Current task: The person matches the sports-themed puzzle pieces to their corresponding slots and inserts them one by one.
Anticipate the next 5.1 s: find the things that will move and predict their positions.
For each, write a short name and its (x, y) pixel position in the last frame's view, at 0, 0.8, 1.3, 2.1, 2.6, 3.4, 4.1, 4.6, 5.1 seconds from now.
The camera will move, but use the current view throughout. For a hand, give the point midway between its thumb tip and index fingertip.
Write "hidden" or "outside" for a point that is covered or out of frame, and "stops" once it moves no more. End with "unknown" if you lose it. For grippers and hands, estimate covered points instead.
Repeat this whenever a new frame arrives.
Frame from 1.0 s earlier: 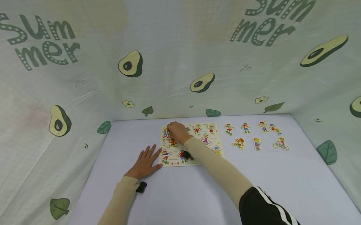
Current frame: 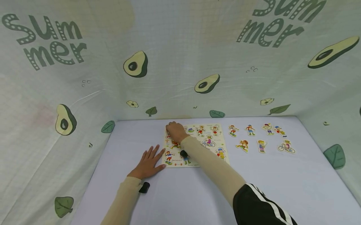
running child puzzle piece: (244, 146) (244, 146) (244, 146) hidden hidden (244, 145) (244, 146) (240, 144) (224, 143)
right hand: (168, 133) (171, 132) (188, 130) (221, 138) (239, 144) (247, 147) (246, 147) (243, 145) (226, 143)

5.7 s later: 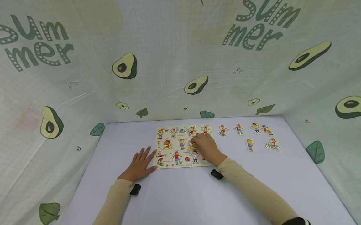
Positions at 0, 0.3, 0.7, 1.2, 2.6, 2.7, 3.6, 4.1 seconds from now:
running child puzzle piece: (193, 145) (185, 145) (176, 144) (167, 145) stops
right hand: (194, 146) (184, 147) (176, 146) (167, 146) (182, 142) (187, 141) (239, 140) (250, 143)

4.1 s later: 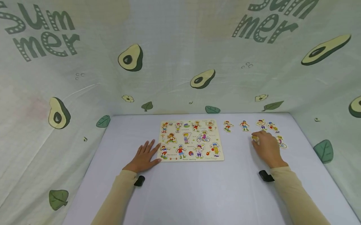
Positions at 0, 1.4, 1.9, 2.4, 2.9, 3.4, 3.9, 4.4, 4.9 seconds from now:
child in purple puzzle piece: (256, 140) (247, 139) (220, 137) (199, 138) (189, 137) stops
right hand: (256, 140) (250, 140) (221, 137) (199, 137) (189, 137) (187, 138) (186, 138) (189, 136) (220, 132)

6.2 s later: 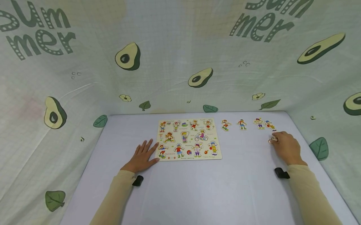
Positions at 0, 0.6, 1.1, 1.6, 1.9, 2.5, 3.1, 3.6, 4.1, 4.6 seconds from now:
cyclist puzzle piece: (276, 140) (276, 140) (276, 140) (268, 140) (251, 138) (224, 136) (205, 135) (202, 136) stops
right hand: (278, 140) (276, 142) (279, 142) (271, 141) (253, 139) (224, 136) (206, 135) (202, 136) stops

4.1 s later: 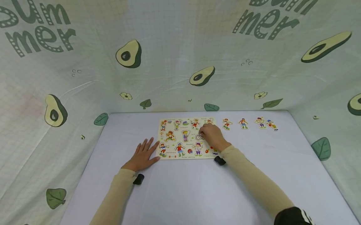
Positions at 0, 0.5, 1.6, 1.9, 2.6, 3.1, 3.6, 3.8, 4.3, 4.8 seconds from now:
skateboarder puzzle piece: (227, 124) (227, 124) (227, 124) (227, 124) (227, 124) (227, 124) (227, 124) (227, 124) (227, 127) (219, 134)
right hand: (202, 135) (202, 136) (203, 137) (208, 136) (231, 126) (231, 125) (229, 123) (229, 122) (229, 125) (219, 132)

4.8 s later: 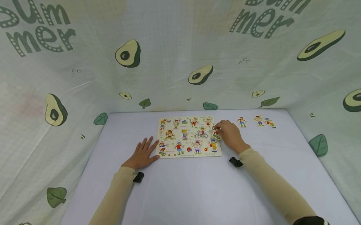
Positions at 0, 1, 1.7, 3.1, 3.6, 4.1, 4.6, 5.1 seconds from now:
skateboarder puzzle piece: (217, 133) (176, 147) (164, 149) stops
right hand: (218, 131) (174, 145) (164, 147) (178, 143) (210, 134) (226, 131) (235, 129) (240, 124)

